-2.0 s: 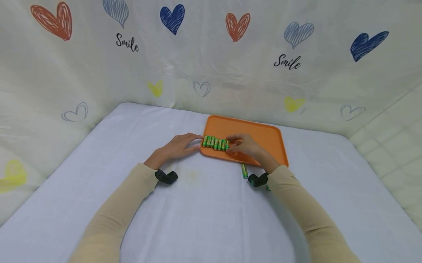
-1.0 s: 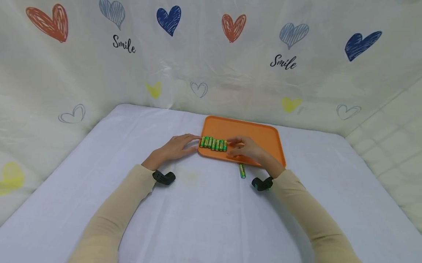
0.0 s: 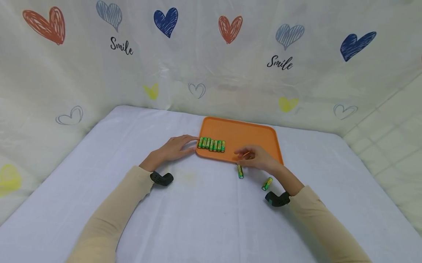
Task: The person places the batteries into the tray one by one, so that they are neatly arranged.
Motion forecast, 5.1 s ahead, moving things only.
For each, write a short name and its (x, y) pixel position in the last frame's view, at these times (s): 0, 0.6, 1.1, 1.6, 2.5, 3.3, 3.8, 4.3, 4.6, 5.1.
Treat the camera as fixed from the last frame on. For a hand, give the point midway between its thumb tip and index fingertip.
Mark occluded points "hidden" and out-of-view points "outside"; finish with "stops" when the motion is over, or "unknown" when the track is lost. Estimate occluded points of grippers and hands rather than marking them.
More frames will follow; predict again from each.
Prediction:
green and yellow battery: (240, 171) (240, 171) (240, 171) (240, 173) (240, 175) (240, 173) (238, 163) (236, 156) (235, 154) (231, 152)
right hand: (242, 159) (247, 167) (246, 169) (245, 173) (244, 178) (244, 175) (242, 165) (241, 157) (239, 153) (235, 151)

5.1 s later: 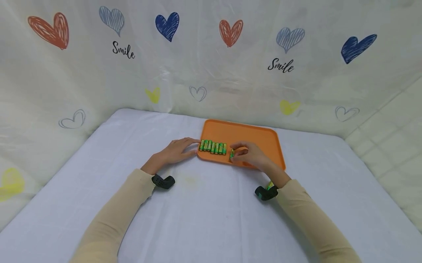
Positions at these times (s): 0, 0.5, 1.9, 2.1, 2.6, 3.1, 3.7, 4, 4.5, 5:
right hand: (236, 154) (233, 150) (235, 152) (237, 152) (243, 156) (250, 160) (264, 169) (271, 176) (274, 189) (277, 191)

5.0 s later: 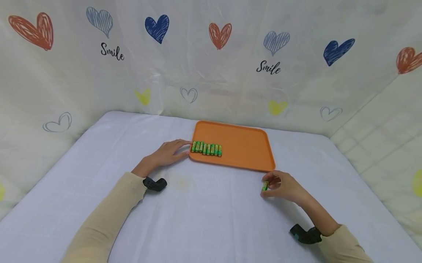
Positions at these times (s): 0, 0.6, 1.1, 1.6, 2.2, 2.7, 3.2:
green and yellow battery: (265, 186) (263, 180) (256, 169) (248, 161) (239, 155) (229, 151) hidden
right hand: (268, 189) (267, 182) (260, 170) (253, 161) (243, 154) (233, 151) unknown

